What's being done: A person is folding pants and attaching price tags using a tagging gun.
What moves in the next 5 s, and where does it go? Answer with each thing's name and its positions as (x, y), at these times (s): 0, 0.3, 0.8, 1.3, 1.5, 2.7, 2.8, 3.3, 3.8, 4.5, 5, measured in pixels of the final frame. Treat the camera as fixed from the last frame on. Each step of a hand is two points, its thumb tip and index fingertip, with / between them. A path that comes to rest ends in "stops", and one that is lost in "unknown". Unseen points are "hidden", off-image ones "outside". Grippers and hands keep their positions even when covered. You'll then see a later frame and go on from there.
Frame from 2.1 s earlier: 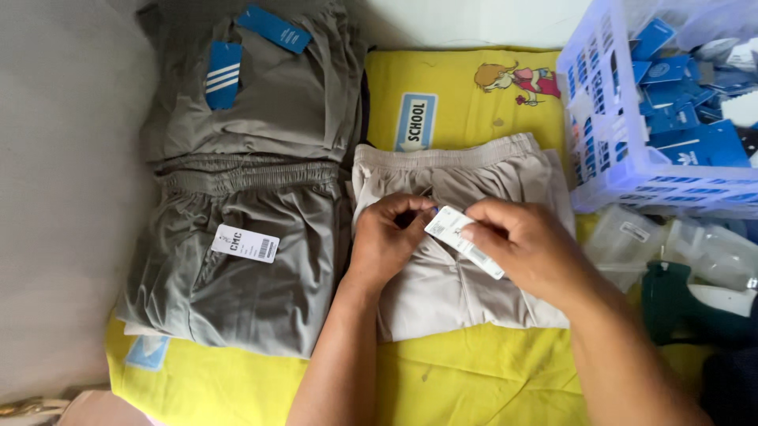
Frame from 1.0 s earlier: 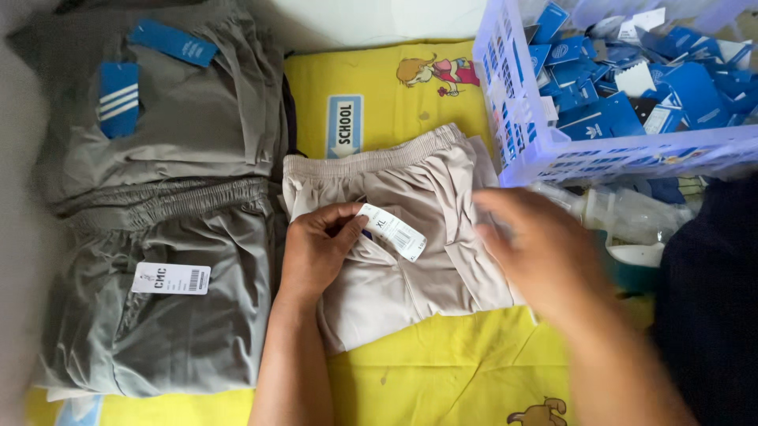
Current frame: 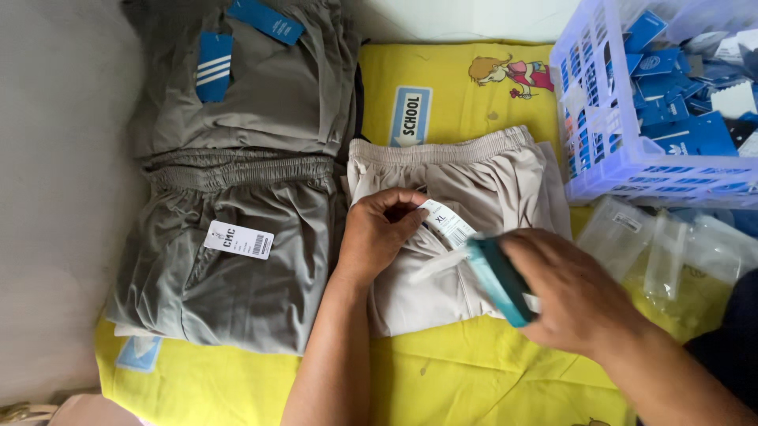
white XL barcode tag: (450, 227) (445, 219) (444, 216) (438, 209) (439, 208) (452, 211) (451, 210) (449, 210) (446, 213) (445, 207) (448, 206)
green tagging gun: (502, 282) (463, 254) (460, 250) (457, 246) (459, 245) (465, 248) (465, 247) (466, 248) (465, 251) (464, 246) (467, 245)
left hand: (427, 219)/(430, 209) (429, 222)/(430, 205) (428, 222)/(430, 206) (428, 224)/(438, 206) (427, 224)/(441, 202) (437, 228)/(435, 210) (440, 232)/(432, 206) (434, 211)/(432, 207) (432, 210)/(431, 208) (436, 212)/(436, 209) (440, 213)/(446, 211)
right hand: (518, 313)/(495, 253) (484, 265)/(463, 233) (484, 258)/(465, 232) (487, 241)/(465, 227) (488, 235)/(469, 227) (482, 227)/(468, 223) (482, 229)/(468, 223) (480, 232)/(465, 223) (479, 236)/(465, 225) (481, 236)/(468, 222) (485, 229)/(472, 218)

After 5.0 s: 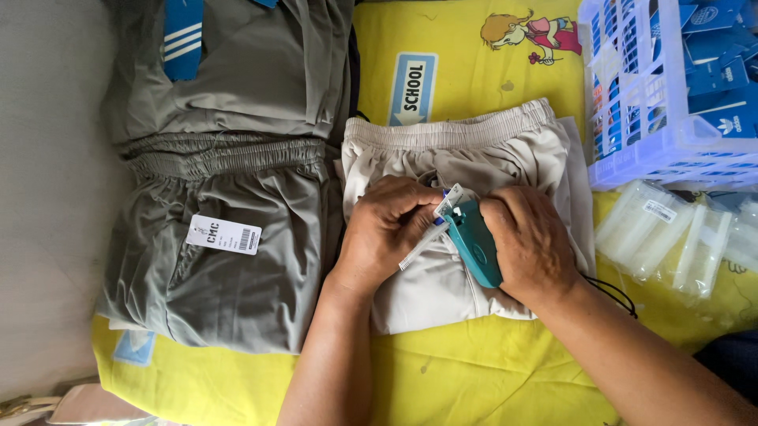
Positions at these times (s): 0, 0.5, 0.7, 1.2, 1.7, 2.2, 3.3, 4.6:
beige pants: (461, 218) (464, 218) (465, 218) (463, 217) (465, 218) (465, 218) (464, 227) (471, 246)
white XL barcode tag: (452, 200) (455, 213) (455, 216) (458, 221) (461, 219) (461, 221) (466, 217) (474, 215)
green tagging gun: (474, 243) (473, 254) (476, 254) (481, 254) (484, 255) (481, 258) (692, 272) hidden
left hand: (442, 210)/(450, 207) (447, 214)/(452, 201) (449, 219)/(453, 204) (456, 239)/(454, 222) (459, 241)/(459, 222) (456, 237)/(459, 219) (440, 215)/(432, 190) (389, 271)/(391, 240)
right hand: (495, 224)/(480, 211) (479, 234)/(476, 217) (479, 237)/(475, 219) (475, 245)/(473, 226) (465, 258)/(480, 232) (462, 255)/(486, 237) (677, 265)/(706, 254) (537, 215)/(555, 227)

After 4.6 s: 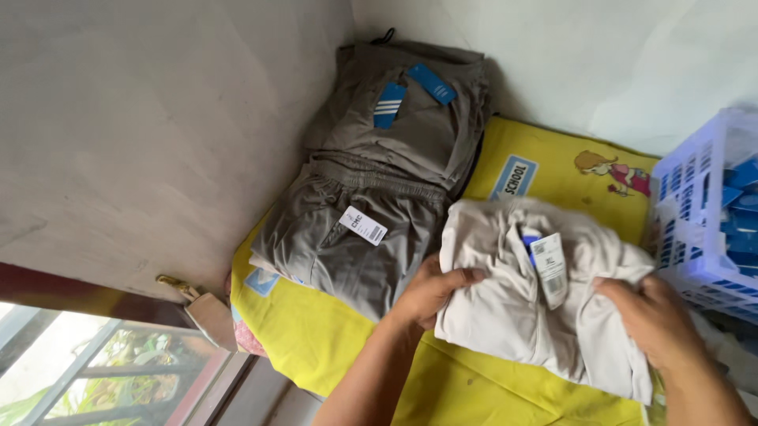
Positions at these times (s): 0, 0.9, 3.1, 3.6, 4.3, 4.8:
beige pants: (542, 291) (345, 221) (361, 231) stops
white XL barcode tag: (551, 270) (357, 206) (359, 217) stops
dark purple pants: hidden hidden outside (534, 381) (540, 255) (604, 146)
left hand: (483, 283)/(483, 268) (341, 207)/(332, 180) outside (541, 352)/(539, 325) (452, 181)/(461, 175) (331, 191)/(339, 148)
right hand: (596, 288)/(607, 305) (378, 221)/(393, 173) outside unknown

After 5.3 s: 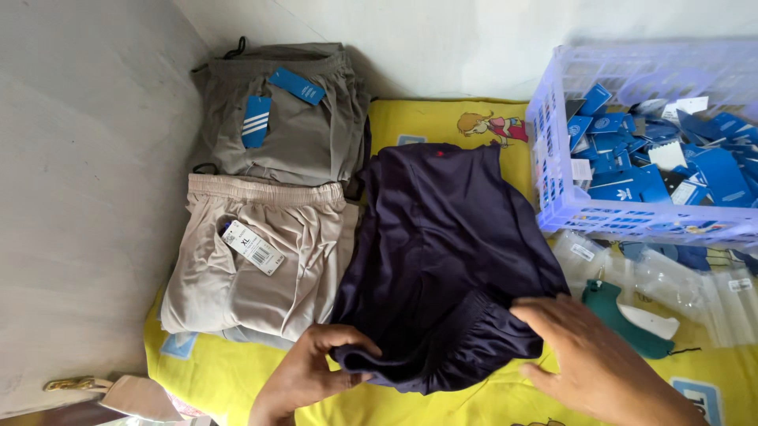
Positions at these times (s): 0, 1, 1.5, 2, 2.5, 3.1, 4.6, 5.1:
dark purple pants: (444, 270) (437, 263) (437, 263) (443, 295) (441, 294) (444, 295) (449, 293) (449, 292)
left hand: (376, 381)/(381, 364) (375, 253)/(343, 215) (371, 338)/(402, 309) (435, 307)/(447, 295) (432, 283)/(436, 276) (476, 303)/(466, 285) (467, 290)/(478, 282) (472, 288)/(473, 292)
right hand: (527, 373)/(511, 318) (509, 286)/(530, 246) (517, 334)/(485, 309) (469, 292)/(501, 308) (464, 296)/(479, 291) (499, 285)/(489, 283) (589, 179)/(581, 169) (589, 182)/(590, 158)

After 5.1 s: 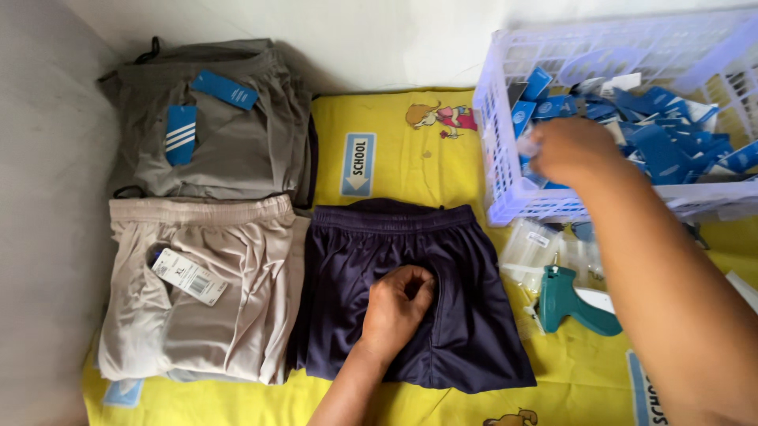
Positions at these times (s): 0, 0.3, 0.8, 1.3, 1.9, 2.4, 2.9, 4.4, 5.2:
green tagging gun: (572, 303) (572, 303) (572, 303) (572, 303) (572, 303) (571, 303) (529, 331) (452, 316) (457, 318)
small white tag: (527, 146) (548, 159) (446, 293) (442, 293) (437, 291) (437, 288) (436, 287) (430, 283) (434, 289)
right hand: (535, 168)/(534, 143) (543, 179)/(562, 198) (451, 295)/(464, 306) (445, 296)/(455, 306) (439, 296)/(438, 294) (567, 338)/(571, 284) (522, 338)/(525, 297) (455, 319)/(453, 296) (456, 314)/(456, 297)

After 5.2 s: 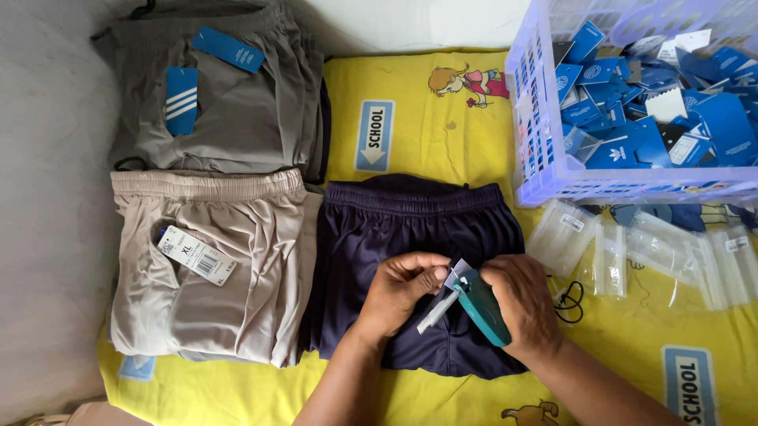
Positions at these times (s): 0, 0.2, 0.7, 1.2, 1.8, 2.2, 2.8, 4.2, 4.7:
green tagging gun: (482, 306) (483, 309) (484, 308) (489, 307) (491, 308) (504, 310) (624, 303) (613, 316) hidden
dark purple pants: (419, 276) (420, 275) (420, 274) (421, 273) (421, 273) (424, 275) (424, 276) (382, 282) (158, 251)
small white tag: (457, 275) (456, 277) (459, 279) (459, 279) (461, 281) (458, 279) (458, 276) (451, 291) (188, 245)
left hand: (446, 279)/(451, 269) (449, 281)/(455, 274) (453, 294)/(457, 285) (454, 293)/(459, 282) (456, 297)/(461, 283) (452, 289)/(452, 281) (365, 304)/(340, 274) (289, 305)/(276, 262) (64, 249)/outside
right hand: (480, 302)/(481, 284) (480, 299)/(479, 286) (479, 296)/(476, 287) (477, 291)/(482, 291) (477, 295)/(487, 301) (501, 303)/(499, 290) (635, 343)/(641, 282) (468, 240)/(463, 201) (223, 219)/(270, 191)

